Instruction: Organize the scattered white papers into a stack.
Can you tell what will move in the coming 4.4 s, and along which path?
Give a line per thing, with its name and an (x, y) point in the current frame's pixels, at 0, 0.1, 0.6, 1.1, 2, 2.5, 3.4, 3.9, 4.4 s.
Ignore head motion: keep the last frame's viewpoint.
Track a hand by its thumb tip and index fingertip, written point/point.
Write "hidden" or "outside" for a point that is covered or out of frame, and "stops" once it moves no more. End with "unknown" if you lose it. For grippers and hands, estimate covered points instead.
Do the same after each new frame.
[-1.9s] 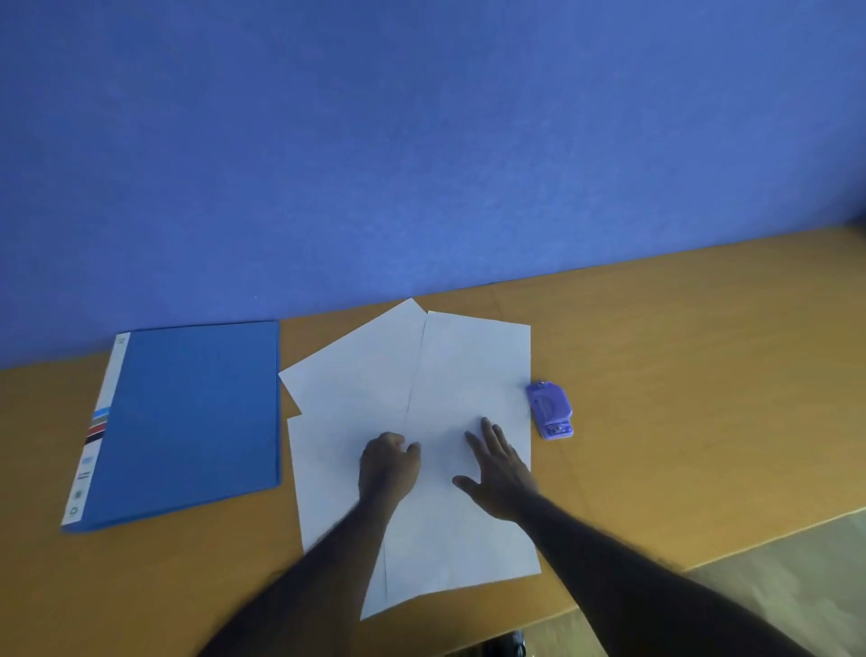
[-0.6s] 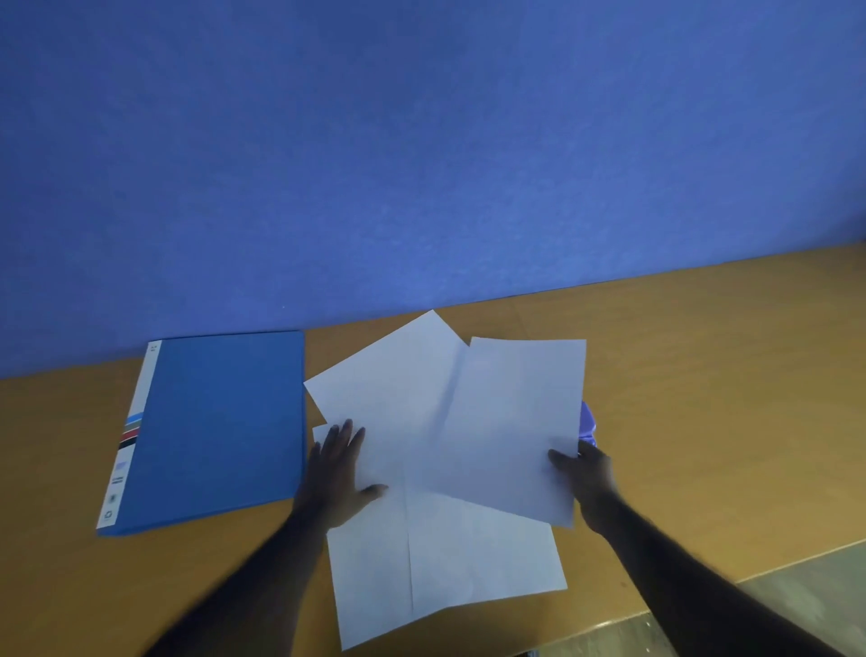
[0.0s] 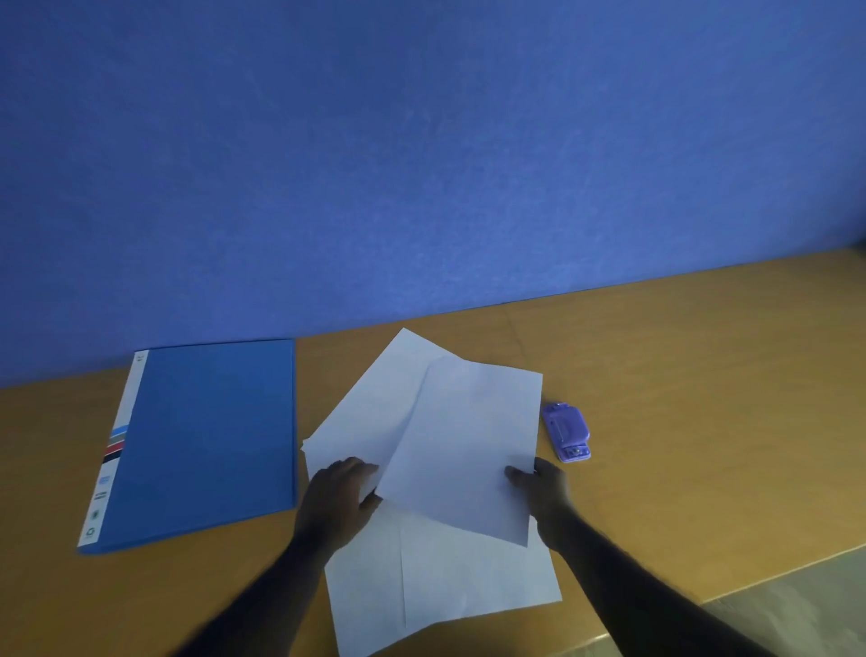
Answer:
stack of white papers: (463, 444) (454, 443) (416, 426) (414, 428) (365, 430) (375, 458) (403, 486) (418, 466) (475, 453)
left hand: (384, 491)/(376, 466) (373, 472)/(372, 457) (389, 417)/(334, 401) (380, 419)/(341, 392) (310, 453)/(301, 455) (317, 471)/(317, 472) (353, 493)/(356, 501) (367, 488)/(368, 474) (380, 515)/(298, 540)
right hand: (509, 474)/(507, 466) (498, 475)/(496, 466) (446, 463)/(447, 463) (439, 463)/(444, 464) (478, 495)/(535, 483) (524, 457)/(527, 453) (462, 456)/(455, 463) (453, 455)/(455, 460) (519, 448)/(514, 441)

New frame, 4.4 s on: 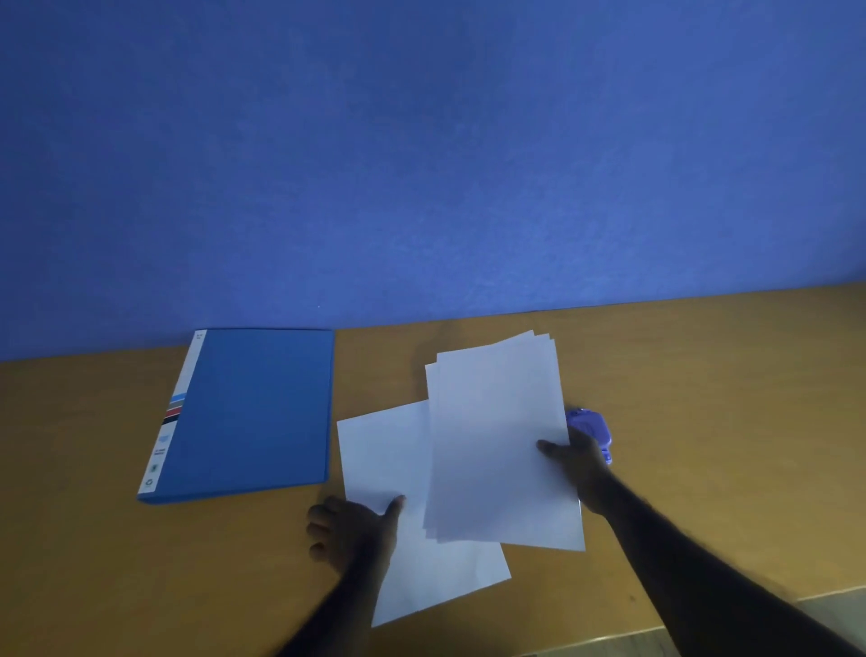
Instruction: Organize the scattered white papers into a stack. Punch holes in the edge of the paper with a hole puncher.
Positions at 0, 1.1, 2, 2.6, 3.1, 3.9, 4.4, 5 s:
stack of white papers: (499, 444) (446, 494) (486, 380) (481, 388) (471, 421) (515, 461) (522, 457) (520, 450)
left hand: (406, 495)/(329, 511) (407, 477)/(401, 465) (428, 400)/(423, 373) (429, 412)/(425, 390) (423, 423)/(419, 413) (473, 454)/(464, 439) (481, 448)/(472, 433) (480, 444)/(475, 428)
right hand: (542, 444)/(538, 437) (477, 483)/(487, 469) (531, 396)/(530, 379) (529, 407)/(525, 393) (529, 417)/(527, 427) (577, 475)/(578, 484) (624, 457)/(612, 455) (604, 440)/(599, 424)

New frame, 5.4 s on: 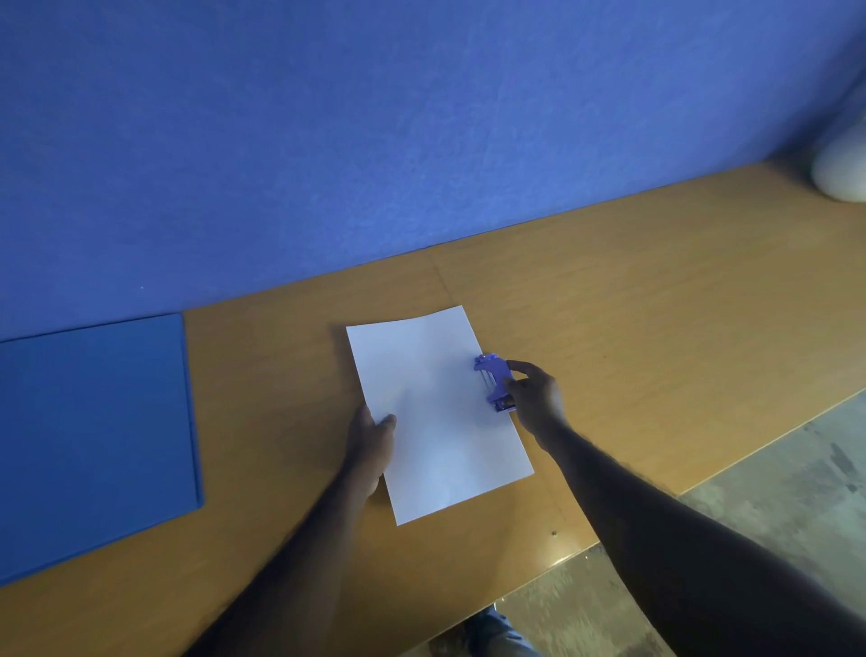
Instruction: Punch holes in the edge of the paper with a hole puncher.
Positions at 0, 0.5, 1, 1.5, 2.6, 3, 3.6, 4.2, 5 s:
stack of white papers: (434, 409) (436, 408) (436, 408) (436, 410) (402, 431) (388, 431) (348, 372) (392, 423) (408, 429)
left hand: (390, 416)/(383, 398) (392, 416)/(382, 396) (391, 415)/(386, 396) (392, 417)/(392, 396) (355, 435)/(350, 417) (355, 425)/(349, 418) (331, 379)/(345, 378) (336, 454)/(344, 469) (292, 481)/(287, 459)
right hand: (507, 381)/(504, 366) (509, 370)/(506, 365) (501, 374)/(529, 385) (503, 378)/(533, 388) (508, 391)/(509, 390) (370, 448)/(389, 425) (376, 421)/(354, 415) (438, 418)/(433, 420) (461, 432)/(478, 416)

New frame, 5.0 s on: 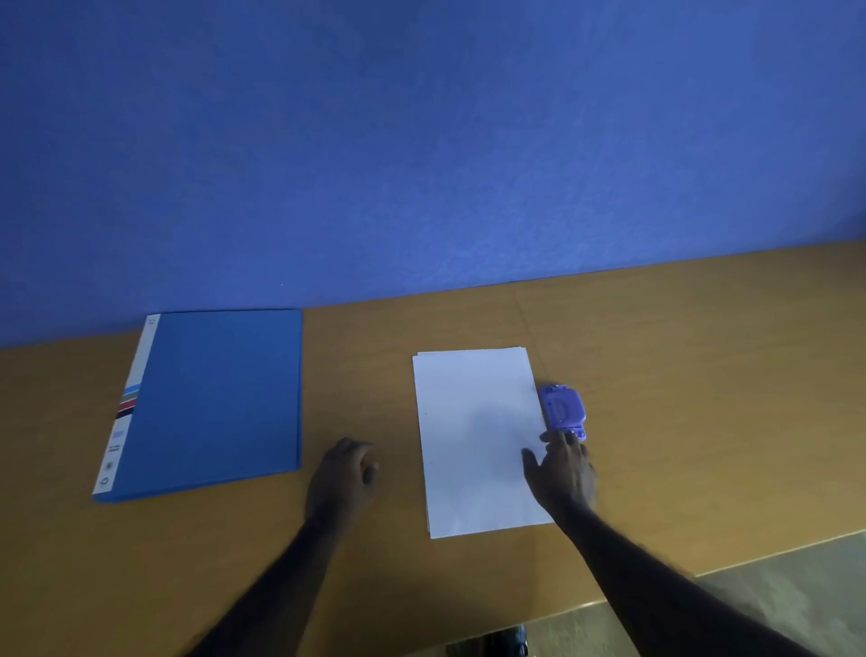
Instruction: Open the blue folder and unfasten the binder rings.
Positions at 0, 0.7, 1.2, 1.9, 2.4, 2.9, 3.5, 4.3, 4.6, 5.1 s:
blue ring binder folder: (210, 400) (228, 390) (273, 417) (225, 453) (225, 454) (224, 452) (213, 452) (220, 449) stops
left hand: (373, 462)/(370, 443) (244, 482)/(229, 438) (279, 497)/(270, 454) (33, 552)/(70, 522) (175, 542)/(96, 514) (256, 515)/(227, 484) (278, 475)/(242, 454) (246, 451)/(220, 480) (244, 454)/(236, 469) (241, 457)/(240, 462)
right hand: (527, 450)/(543, 438) (353, 457)/(358, 439) (339, 476)/(334, 433) (368, 498)/(371, 457) (370, 497)/(367, 459) (372, 499)/(369, 460) (415, 469)/(423, 448) (259, 466)/(244, 465) (241, 464)/(244, 467) (252, 458)/(250, 462)

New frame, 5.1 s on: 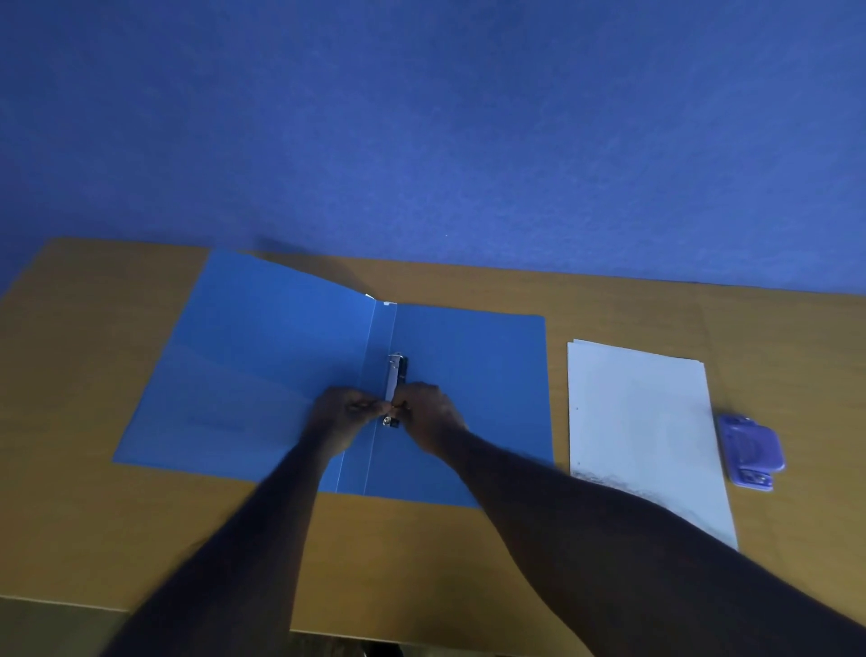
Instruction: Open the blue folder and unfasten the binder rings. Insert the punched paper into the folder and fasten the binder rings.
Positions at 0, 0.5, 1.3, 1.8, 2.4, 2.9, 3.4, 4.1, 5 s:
stack of white papers: (644, 433) (644, 433) (644, 433) (644, 433) (644, 433) (632, 453) (632, 451) (656, 426) (562, 339)
left hand: (391, 404)/(389, 410) (391, 407)/(390, 401) (384, 399)/(376, 422) (377, 397)/(375, 410) (557, 445)/(553, 442) (600, 457)/(592, 457) (603, 458)/(596, 461) (601, 452)/(581, 432) (501, 361)/(494, 337)
right hand: (399, 408)/(395, 411) (402, 401)/(406, 398) (396, 404)/(392, 415) (406, 405)/(399, 407) (688, 463)/(703, 462) (670, 473)/(739, 486) (647, 471)/(695, 483) (708, 456)/(708, 439) (595, 384)/(608, 368)

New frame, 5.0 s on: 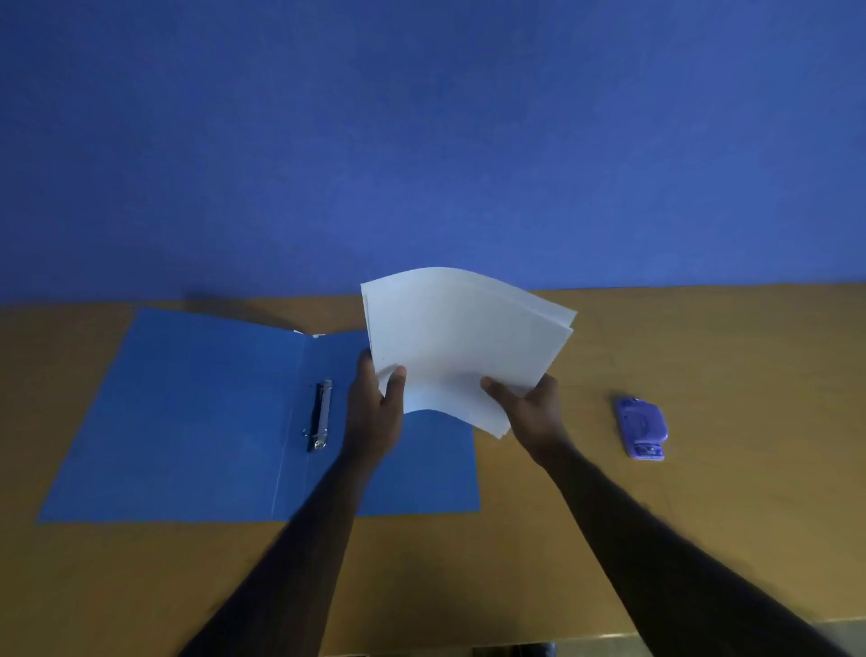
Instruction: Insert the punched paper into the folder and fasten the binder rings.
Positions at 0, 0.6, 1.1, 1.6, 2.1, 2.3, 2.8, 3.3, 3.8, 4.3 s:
stack of white papers: (460, 347) (446, 343) (579, 360) (581, 364) (588, 365) (589, 360) (571, 373) (426, 386) (383, 399) (368, 396)
left hand: (402, 371)/(394, 351) (376, 365)/(383, 372) (512, 368)/(507, 349) (509, 364)/(503, 351) (523, 378)/(514, 357) (521, 370)/(514, 355) (499, 364)/(495, 380) (366, 373)/(359, 391) (311, 398)/(318, 396) (320, 391)/(315, 369)
right hand: (484, 381)/(492, 366) (490, 361)/(488, 349) (605, 378)/(609, 369) (611, 384)/(615, 371) (616, 389)/(619, 373) (616, 389)/(620, 372) (612, 375)/(613, 356) (468, 374)/(466, 365) (430, 385)/(429, 373) (409, 377)/(406, 368)

